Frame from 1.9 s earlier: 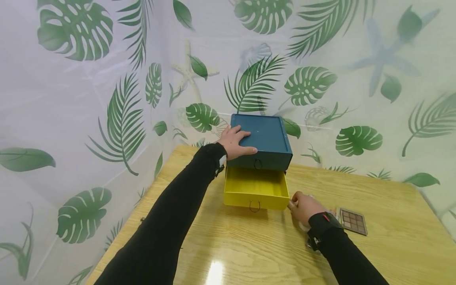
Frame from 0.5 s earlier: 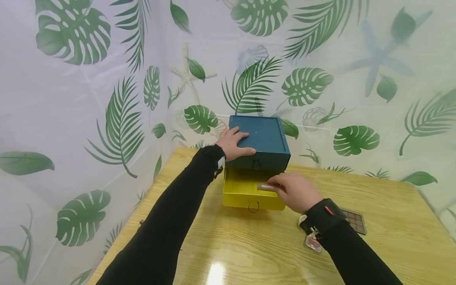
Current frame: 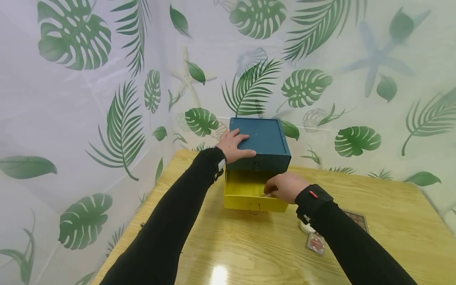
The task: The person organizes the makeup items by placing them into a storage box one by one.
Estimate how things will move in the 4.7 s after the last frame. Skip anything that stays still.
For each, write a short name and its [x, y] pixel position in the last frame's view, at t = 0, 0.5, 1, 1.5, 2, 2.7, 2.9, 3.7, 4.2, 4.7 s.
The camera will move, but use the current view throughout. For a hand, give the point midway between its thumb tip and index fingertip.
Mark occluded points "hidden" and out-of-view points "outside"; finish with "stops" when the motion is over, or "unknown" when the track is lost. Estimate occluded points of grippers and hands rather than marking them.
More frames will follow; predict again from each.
green cosmetic tube: [305, 209] [305, 209] [305, 209] [305, 209] [304, 207] [293, 208] [293, 207] [279, 184] [266, 192] [264, 195]
right hand: [270, 191] [272, 190] [272, 184] [300, 179] [303, 199] [297, 203] [295, 204] [285, 182] [273, 185] [272, 188]

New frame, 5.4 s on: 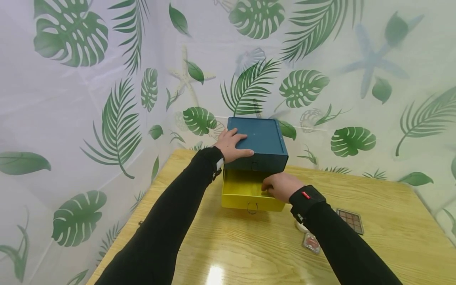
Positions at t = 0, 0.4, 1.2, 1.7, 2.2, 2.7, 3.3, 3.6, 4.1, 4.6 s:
clear tube with silver cap: [310, 206] [310, 206] [310, 206] [307, 200] [303, 197] [299, 193] [278, 181] [266, 190] [263, 192] [262, 193]
right hand: [268, 186] [269, 182] [307, 192] [307, 201] [301, 198] [299, 192] [282, 179] [270, 183] stops

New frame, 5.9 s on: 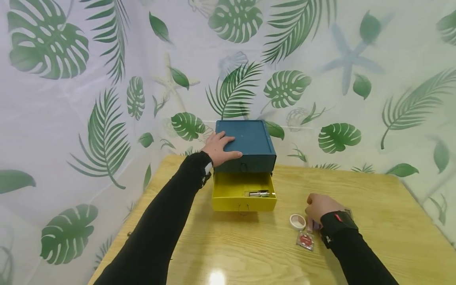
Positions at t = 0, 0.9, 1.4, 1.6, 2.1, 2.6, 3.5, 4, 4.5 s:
lip gloss with pink cap: [310, 222] [301, 208] [286, 189] [274, 185] [248, 185] [245, 189] stops
right hand: [309, 201] [300, 200] [285, 183] [274, 181] [251, 182] [248, 185] [250, 184] [261, 179] [309, 201]

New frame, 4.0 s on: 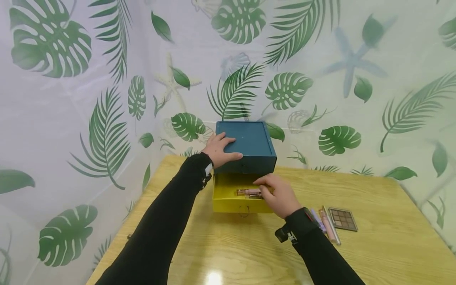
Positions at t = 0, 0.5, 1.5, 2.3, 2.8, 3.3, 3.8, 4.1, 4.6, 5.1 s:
purple cosmetic tube: [318, 221] [313, 217] [303, 210] [269, 184] [256, 188] [252, 187] [251, 187] [249, 187] [254, 185] [254, 185]
right hand: [262, 180] [309, 202] [306, 208] [274, 178] [256, 182] [251, 180] [251, 185] [249, 183] [257, 179] [297, 186]

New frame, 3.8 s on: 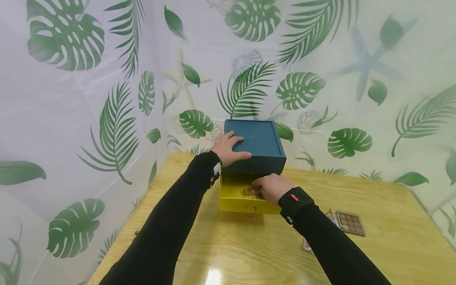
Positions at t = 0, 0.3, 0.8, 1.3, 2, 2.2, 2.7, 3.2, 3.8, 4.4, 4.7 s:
pink cosmetic tube: [330, 216] [330, 216] hidden hidden [333, 223] [330, 223] [316, 217] [295, 189] [259, 188] stops
right hand: [258, 185] [257, 183] [266, 179] [306, 188] [330, 216] [328, 220] [318, 216] [297, 188] [264, 185] stops

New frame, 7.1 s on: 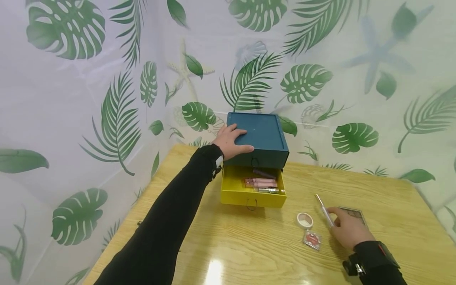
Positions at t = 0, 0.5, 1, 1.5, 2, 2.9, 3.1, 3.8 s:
thin silver makeup pencil: [326, 213] [309, 188] [268, 182] [258, 187] stops
right hand: [328, 211] [313, 190] [277, 181] [269, 181] [270, 179] [269, 178] [263, 198] [256, 203]

